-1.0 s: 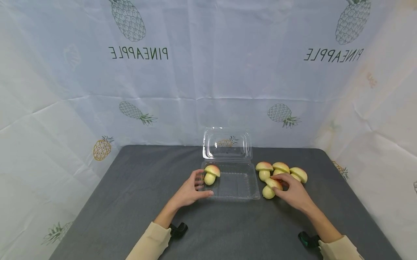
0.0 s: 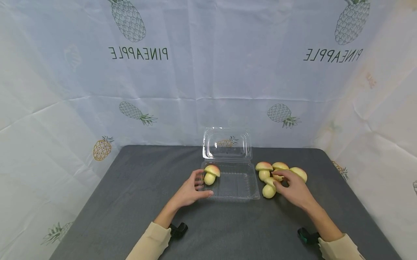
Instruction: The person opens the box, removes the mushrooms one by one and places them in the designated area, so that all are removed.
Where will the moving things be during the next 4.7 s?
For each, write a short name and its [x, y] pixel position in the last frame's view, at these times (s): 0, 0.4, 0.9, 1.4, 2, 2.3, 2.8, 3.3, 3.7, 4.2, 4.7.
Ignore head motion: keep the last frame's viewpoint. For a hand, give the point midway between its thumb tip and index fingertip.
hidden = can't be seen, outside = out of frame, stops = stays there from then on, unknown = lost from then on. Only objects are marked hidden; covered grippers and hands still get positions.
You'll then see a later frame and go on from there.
right hand: [275, 179] [270, 176] [258, 172] [243, 170] [231, 169] [225, 169] [219, 168] [213, 168] stops

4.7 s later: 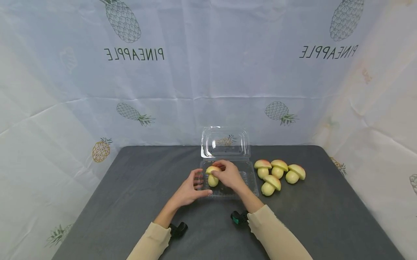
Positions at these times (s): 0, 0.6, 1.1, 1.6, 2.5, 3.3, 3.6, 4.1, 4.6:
yellow toy mushroom with reddish cap: [214, 176] [219, 175] [226, 177] [232, 177] [249, 178] [266, 175] [273, 175] [282, 179] [288, 182]
right hand: [211, 170] [217, 170] [223, 171] [231, 172] [248, 172] [268, 171] [276, 171] [285, 174] [291, 177]

